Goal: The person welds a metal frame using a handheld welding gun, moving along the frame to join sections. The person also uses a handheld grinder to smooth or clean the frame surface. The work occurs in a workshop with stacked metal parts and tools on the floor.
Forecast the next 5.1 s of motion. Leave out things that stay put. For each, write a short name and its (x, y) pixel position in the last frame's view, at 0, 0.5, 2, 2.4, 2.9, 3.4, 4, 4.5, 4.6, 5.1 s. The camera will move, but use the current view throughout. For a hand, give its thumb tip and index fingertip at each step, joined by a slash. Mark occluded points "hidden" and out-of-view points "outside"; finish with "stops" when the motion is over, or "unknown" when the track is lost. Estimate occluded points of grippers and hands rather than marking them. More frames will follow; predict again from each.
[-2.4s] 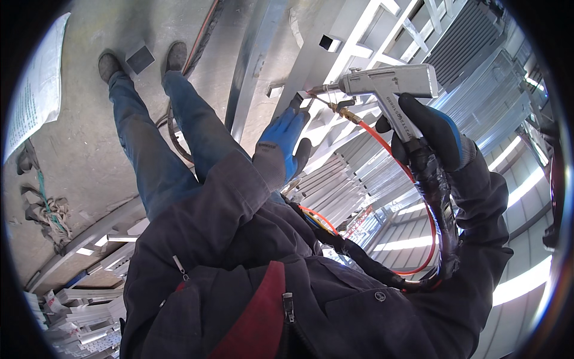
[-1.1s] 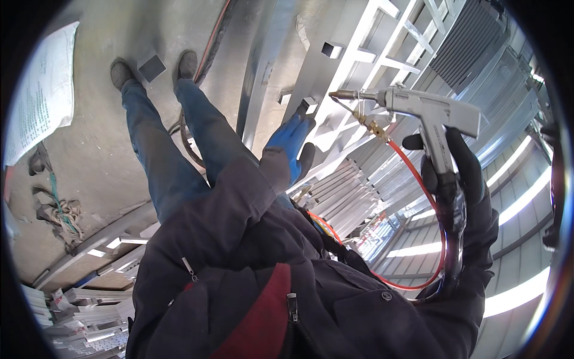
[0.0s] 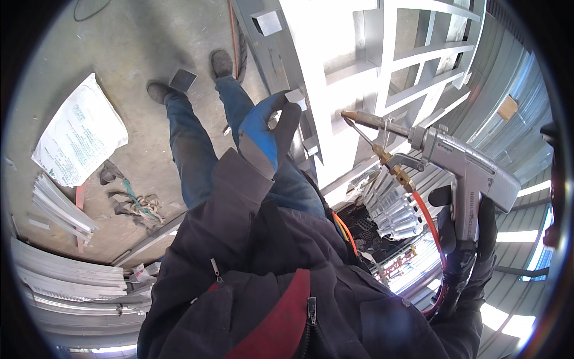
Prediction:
silver handheld welding gun: (466, 167) (450, 221) (287, 220) (277, 215) (254, 206) (257, 203) (272, 201) (272, 204) (272, 205) (280, 208)
left hand: (292, 112)/(287, 95) (280, 169)/(290, 161) (241, 356)/(228, 347) (230, 355)/(215, 348) (265, 58)/(250, 65) (282, 64)/(261, 71) (195, 289)/(185, 273) (272, 80)/(250, 72) (274, 85)/(250, 74) (256, 89)/(238, 90)
right hand: (487, 197)/(453, 187) (464, 230)/(431, 205) (277, 230)/(284, 228) (270, 227)/(275, 215) (254, 227)/(244, 201) (249, 227)/(243, 201) (262, 229)/(257, 202) (263, 231)/(258, 205) (264, 232)/(258, 205) (277, 235)/(259, 205)

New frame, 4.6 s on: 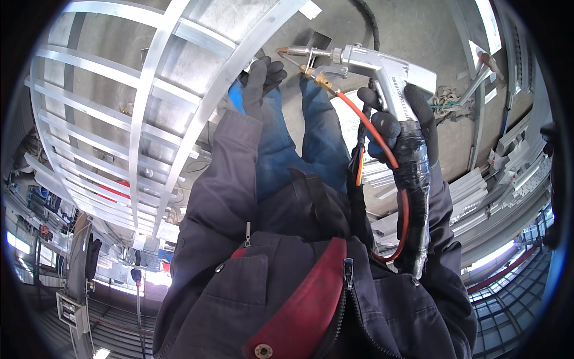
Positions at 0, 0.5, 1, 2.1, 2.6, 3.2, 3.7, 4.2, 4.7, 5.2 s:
silver handheld welding gun: (388, 72) (388, 70) (380, 71) (374, 66) stops
left hand: (259, 62)/(267, 59) (268, 73)/(282, 66) (371, 262)/(389, 250) (382, 274)/(402, 263) (383, 274)/(397, 264) (378, 273)/(395, 264) stops
right hand: (409, 104)/(377, 89) (415, 99)/(369, 96) (415, 95)/(356, 99) (410, 91)/(355, 91) (408, 90)/(354, 90) (408, 93)/(357, 91) (406, 93)/(356, 91) (404, 96)/(357, 93) (403, 92)/(358, 89) (396, 85)/(354, 84)

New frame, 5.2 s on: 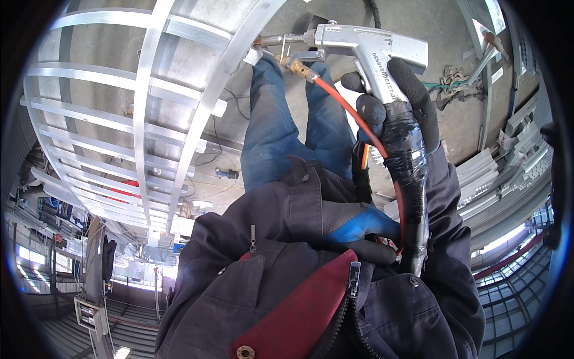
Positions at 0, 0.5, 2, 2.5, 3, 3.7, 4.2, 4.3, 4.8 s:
silver handheld welding gun: (370, 47) (371, 48) (372, 50) (371, 48) (372, 49) (392, 48) (400, 71) (398, 71) (387, 61)
right hand: (398, 66)/(354, 67) (400, 65)/(355, 66) (401, 71)/(363, 68) (403, 68)/(364, 65) (400, 72)/(364, 73) (420, 74)/(382, 68) (423, 94)/(395, 85) (422, 96)/(395, 88) (411, 85)/(385, 81)

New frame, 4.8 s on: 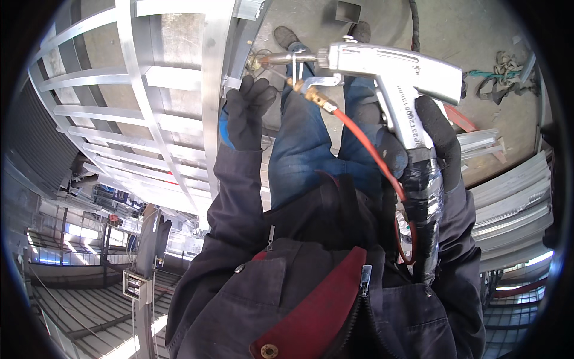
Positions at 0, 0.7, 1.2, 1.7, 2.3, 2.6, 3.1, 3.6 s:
silver handheld welding gun: (393, 72) (361, 70) (357, 68) (355, 70) (366, 74) (361, 69) (355, 67) (355, 66)
left hand: (229, 97)/(252, 80) (380, 242)/(396, 234) (382, 253)/(400, 246) (382, 260)/(400, 255) stops
right hand: (430, 106)/(391, 103) (394, 101)/(349, 115) (391, 102)/(342, 114) (389, 100)/(341, 109) (407, 106)/(347, 119) (399, 98)/(342, 119) (396, 92)/(340, 118) (393, 92)/(337, 117)

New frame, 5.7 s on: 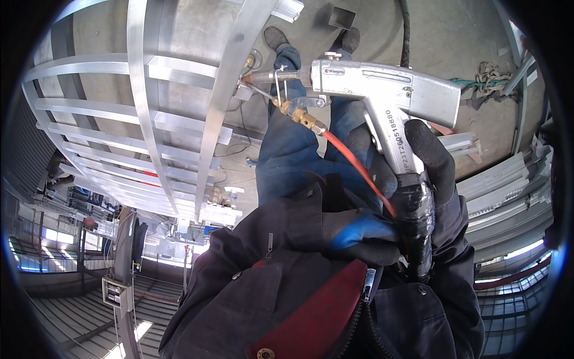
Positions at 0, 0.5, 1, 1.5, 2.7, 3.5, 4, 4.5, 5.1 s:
silver handheld welding gun: (384, 89) (381, 88) (388, 95) (514, 202) hidden hidden hidden hidden hidden
left hand: (389, 260)/(403, 251) (389, 260)/(400, 251) (392, 260)/(404, 252) (431, 294)/(435, 286) (374, 115)/(370, 89) (419, 121)/(410, 111) (424, 121)/(411, 108) (410, 106)/(402, 97) (419, 121)/(404, 105)
right hand: (416, 120)/(365, 138) (412, 117)/(362, 132) (421, 126)/(368, 133) (497, 216)/(458, 179) unknown

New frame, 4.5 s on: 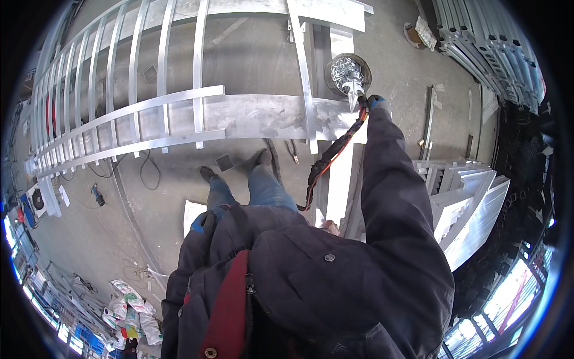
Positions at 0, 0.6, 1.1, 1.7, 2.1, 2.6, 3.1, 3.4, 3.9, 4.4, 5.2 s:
silver ornamental spear finial: hidden hidden (230, 126) (170, 192) (179, 168) (176, 164) (176, 160) (175, 157) (173, 156) stops
left hand: (211, 213)/(212, 211) (209, 214)/(208, 209) (182, 161)/(196, 154) (158, 181)/(169, 167) (145, 124)/(144, 111) (144, 123)/(145, 112) stops
right hand: (368, 98)/(371, 100) (353, 96)/(364, 97) (259, 155)/(250, 137) (172, 200)/(172, 206) (179, 175)/(178, 179) (175, 172)/(171, 178) (174, 167)/(170, 171) (173, 161)/(170, 166) (171, 159)/(168, 165) stops

